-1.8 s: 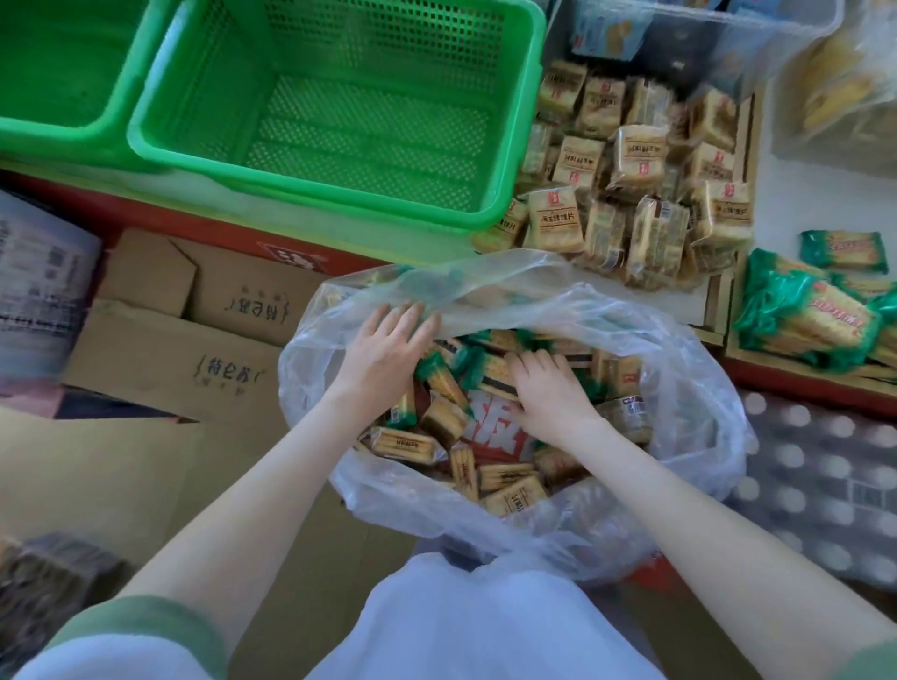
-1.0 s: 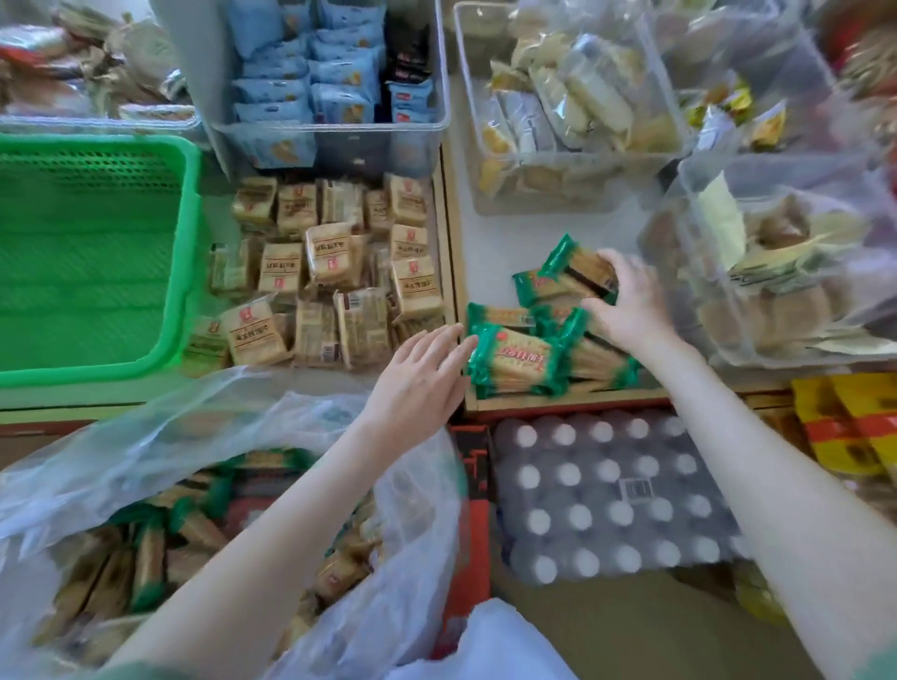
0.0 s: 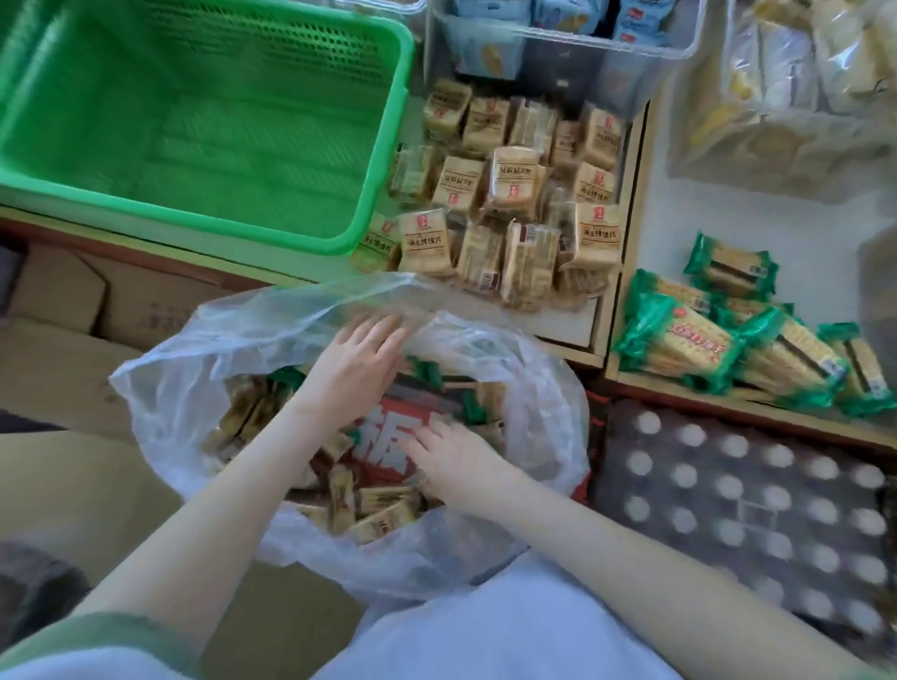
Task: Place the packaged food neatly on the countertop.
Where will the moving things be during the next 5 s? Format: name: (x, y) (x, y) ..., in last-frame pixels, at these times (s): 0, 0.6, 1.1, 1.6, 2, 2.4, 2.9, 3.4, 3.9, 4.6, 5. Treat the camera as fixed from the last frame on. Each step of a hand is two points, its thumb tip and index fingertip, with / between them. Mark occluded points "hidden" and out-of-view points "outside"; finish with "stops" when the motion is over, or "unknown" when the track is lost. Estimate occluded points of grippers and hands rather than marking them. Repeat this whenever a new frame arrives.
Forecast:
translucent plastic bag: (357, 435) (356, 430) (366, 422) (366, 422) (366, 422) (366, 422) (387, 434) (355, 435) stops
clear tan cracker packet: hidden (448, 466) (420, 361) (479, 150) (458, 167) stops
clear tan cracker packet: (329, 439) (329, 439) (329, 439) (329, 439) (329, 439) (329, 439) (314, 439) (461, 340) (758, 280) (510, 162) (510, 160)
left hand: (396, 353)/(400, 327) (344, 369)/(365, 329) (362, 292)/(370, 237) (383, 239)/(379, 195) (383, 238)/(382, 208) (338, 326)/(349, 289) (255, 385)/(265, 342) (386, 348)/(406, 301) (582, 331)/(590, 292) (412, 286)/(401, 242) (335, 345)/(332, 315)
right hand: (433, 461)/(408, 429) (442, 465)/(415, 443) (436, 383)/(400, 356) (485, 141)/(491, 100) (466, 155)/(479, 110) (372, 390)/(344, 350) (327, 438)/(283, 407) (490, 364)/(472, 330) (767, 298)/(791, 264) (514, 183)/(540, 178) (371, 341)/(351, 304)

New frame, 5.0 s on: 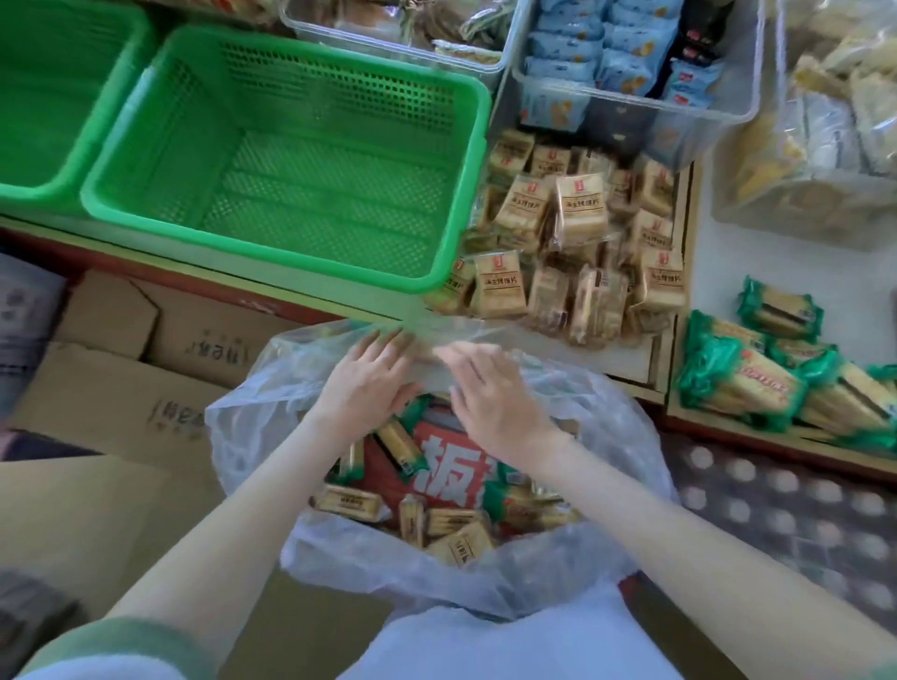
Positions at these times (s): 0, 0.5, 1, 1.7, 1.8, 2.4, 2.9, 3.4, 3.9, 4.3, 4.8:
translucent plastic bag: (442, 470) (469, 459) (420, 464) (420, 464) (420, 464) (420, 464) (467, 468) (469, 467) (413, 464) stops
green-ended cracker packet: (401, 447) (378, 431) (567, 367) (771, 318) (745, 323) (745, 320) (745, 320) (745, 320) (745, 320) hidden hidden
green-ended cracker packet: hidden hidden hidden (387, 404) (387, 404) (387, 404) (387, 404) (401, 407) (696, 343) (737, 314) (731, 303)
left hand: (412, 380)/(404, 349) (324, 409)/(339, 359) (472, 380)/(493, 339) (721, 402)/(747, 361) (728, 391)/(752, 359) (603, 383)/(601, 349) (317, 404)/(346, 364) (339, 401)/(355, 363) (567, 362)/(579, 335) (721, 397)/(726, 370) (608, 395)/(605, 371)
right hand: (459, 378)/(444, 343) (412, 464)/(358, 418) (593, 410)/(564, 357) (793, 320)/(781, 286) (766, 324)/(748, 292) (664, 376)/(653, 326) (429, 460)/(404, 416) (447, 459)/(388, 406) (705, 384)/(716, 320) (765, 332)/(738, 289) (681, 381)/(669, 336)

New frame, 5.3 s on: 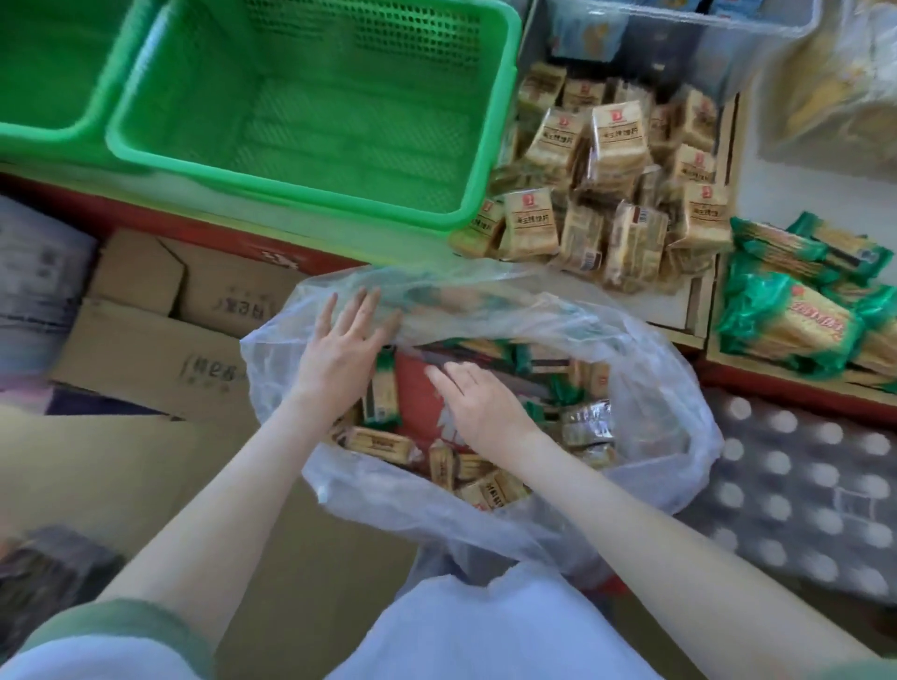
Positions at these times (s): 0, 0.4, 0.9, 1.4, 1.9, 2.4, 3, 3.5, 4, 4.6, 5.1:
translucent plastic bag: (484, 414) (511, 409) (467, 412) (467, 412) (467, 412) (467, 412) (467, 412) (467, 412) (467, 412) (461, 411) (466, 406)
green-ended cracker packet: (381, 388) (378, 382) (496, 350) outside outside outside stops
clear tan cracker packet: (493, 491) (493, 491) (493, 491) (493, 491) (493, 491) (493, 491) (491, 493) (525, 337) (588, 221) stops
left hand: (352, 349)/(389, 305) (299, 380)/(337, 333) (415, 339)/(445, 296) (726, 330)/(776, 290) (797, 345)/(807, 297) (606, 329)/(619, 291) (371, 404)/(386, 356) (402, 334)/(420, 288) (470, 264)/(473, 215) (459, 551)/(469, 479) (443, 566)/(479, 513)
right hand: (469, 417)/(443, 377) (360, 408)/(356, 380) (510, 414)/(482, 375) outside outside (707, 339)/(724, 283) (487, 497)/(444, 472) (519, 369)/(529, 299) (569, 216)/(595, 206) (489, 542)/(492, 462) (549, 585)/(524, 508)

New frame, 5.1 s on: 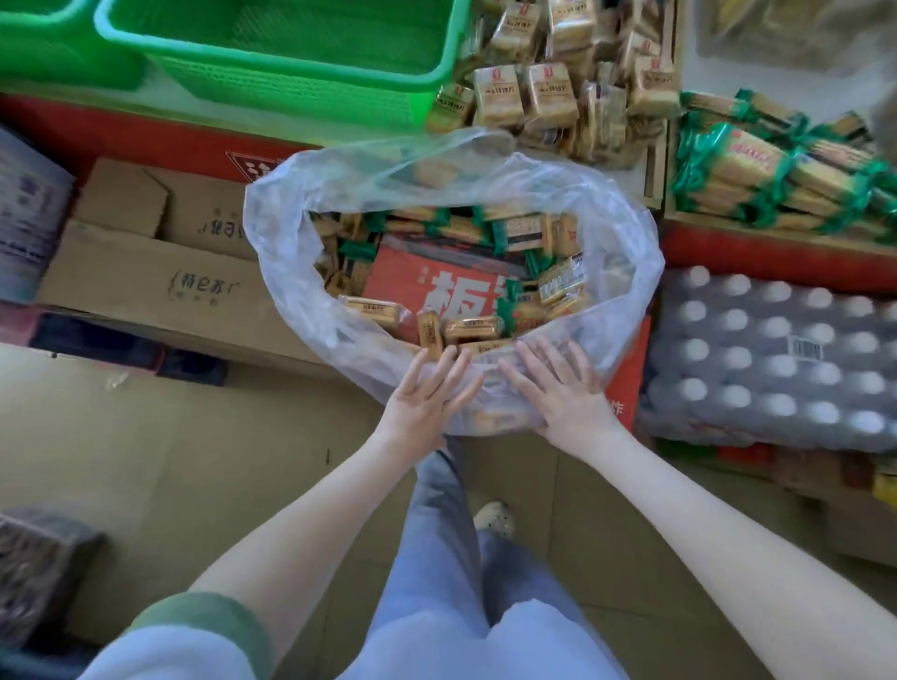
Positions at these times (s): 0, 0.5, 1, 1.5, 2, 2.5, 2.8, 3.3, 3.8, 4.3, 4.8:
translucent plastic bag: (451, 280) (445, 256) (459, 247) (446, 240) stops
clear tan cracker packet: (474, 329) (474, 329) (455, 267) (595, 63) (535, 71) (541, 63) stops
clear tan cracker packet: (486, 349) (486, 349) (486, 349) (486, 349) (486, 349) (460, 280) (465, 312) (523, 46) (493, 59) (492, 74) (492, 74)
clear tan cracker packet: (371, 310) (371, 310) (371, 310) (371, 310) (371, 310) (371, 310) (371, 310) (371, 310) (371, 310) (371, 310) (483, 189)
left hand: (439, 431)/(469, 362) (441, 347)/(458, 298) (420, 231)/(412, 200) (488, 91)/(485, 46) (466, 87)/(459, 57) (412, 236)/(433, 189) (398, 262)/(418, 201) (407, 180)/(433, 99) (410, 156)/(442, 75) (331, 255)/(377, 208) (391, 178)/(422, 109)
right hand: (540, 434)/(511, 360) (503, 364)/(487, 296) (445, 276)/(443, 261) (607, 56)/(615, 55) (548, 54)/(565, 60) (476, 300)/(450, 275) (476, 329)/(459, 297) (503, 84)/(538, 42) (473, 41)/(493, 38) (438, 330)/(394, 276) (477, 225)/(487, 161)

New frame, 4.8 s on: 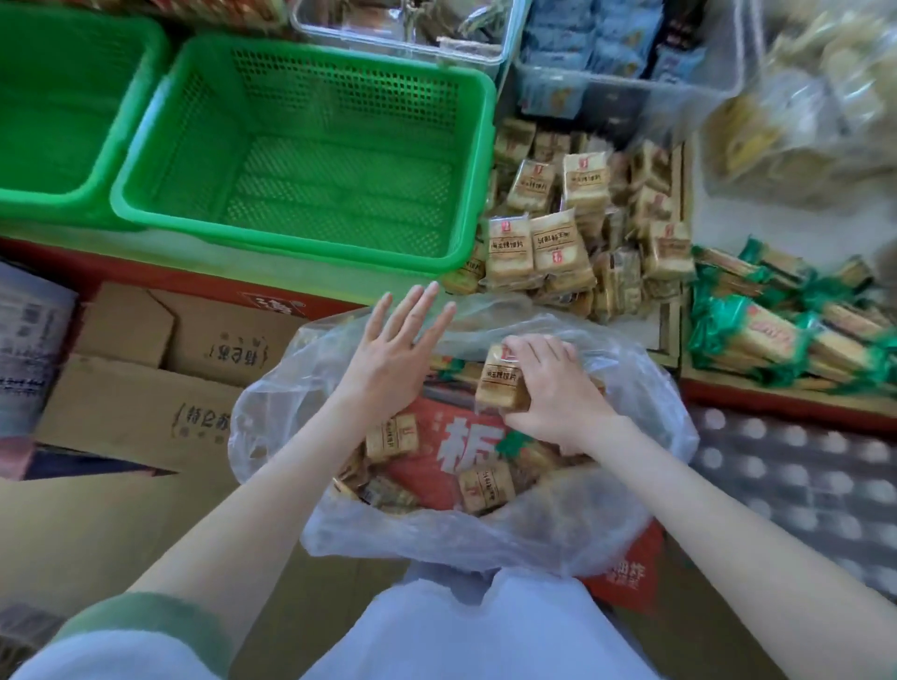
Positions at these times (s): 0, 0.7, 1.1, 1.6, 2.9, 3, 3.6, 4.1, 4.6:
translucent plastic bag: (462, 435) (462, 435) (462, 435) (484, 427) (450, 436) stops
clear tan cracker packet: (503, 380) (525, 164) (521, 183) stops
clear tan cracker packet: (392, 437) (392, 437) (392, 437) (390, 433) (631, 217) stops
green-ended cracker packet: (530, 453) (530, 453) (530, 453) (530, 453) (530, 453) (530, 453) (519, 453) (744, 341) (842, 326)
left hand: (407, 353)/(441, 299) (464, 268)/(464, 231) (438, 309)/(450, 276) (332, 405)/(347, 367) (495, 267)/(493, 228) (487, 284)/(496, 244) (426, 391)/(449, 340) (610, 358)/(660, 312) (750, 358)/(749, 325)
right hand: (496, 413)/(505, 342) (514, 198)/(532, 133) (512, 232)/(513, 181) (412, 437)/(377, 400) (609, 235)/(648, 193) (570, 279)/(597, 229) (533, 443)/(513, 414) (764, 344)/(796, 310) (883, 332)/(880, 315)

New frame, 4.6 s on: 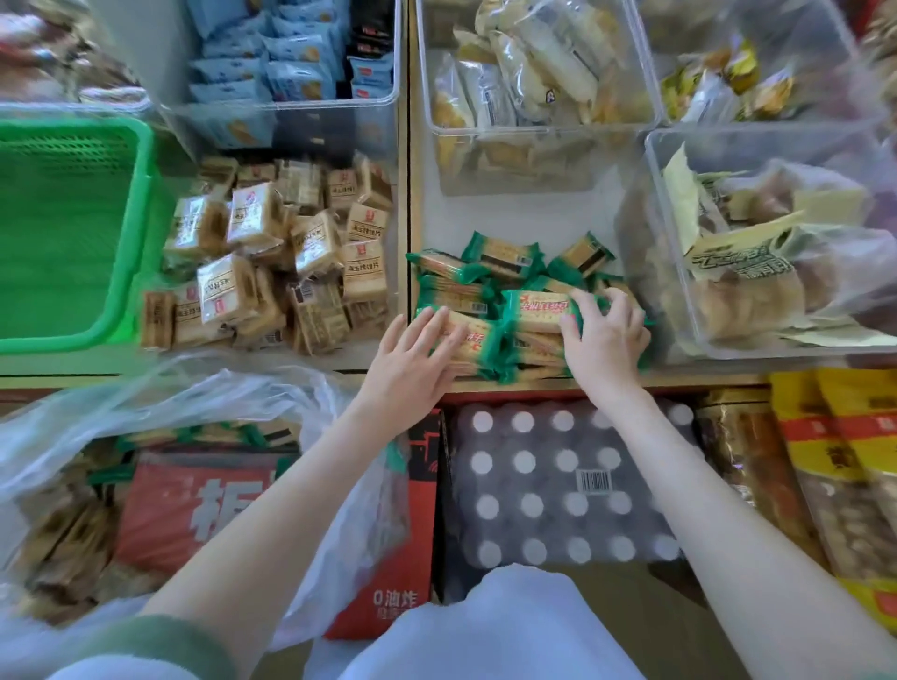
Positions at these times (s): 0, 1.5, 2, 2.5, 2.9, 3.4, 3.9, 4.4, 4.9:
translucent plastic bag: (196, 512) (196, 512) (196, 512) (196, 512) (196, 512) (213, 498) (169, 515) stops
green-ended cracker packet: (549, 311) (536, 277) stops
green-ended cracker packet: hidden (201, 467) (488, 324) (546, 313) (542, 319) (542, 319) (542, 319) hidden hidden
green-ended cracker packet: hidden (212, 455) (212, 455) (212, 455) (210, 451) (209, 447) (215, 421) (530, 317) (521, 328)
left hand: (446, 367)/(452, 330) (121, 462)/(128, 404) (315, 400)/(334, 352) (389, 365)/(405, 333) (246, 396)/(260, 372) (76, 487)/(105, 431) (156, 418)/(186, 373) (417, 362)/(435, 330) (330, 374)/(344, 343)
right hand: (570, 313)/(576, 295) (197, 480)/(184, 438) (457, 347)/(490, 299) (506, 336)/(522, 285) (279, 417)/(252, 367) (220, 487)/(189, 437) (256, 447)/(213, 415) (543, 346)/(525, 299) (402, 375)/(386, 325)

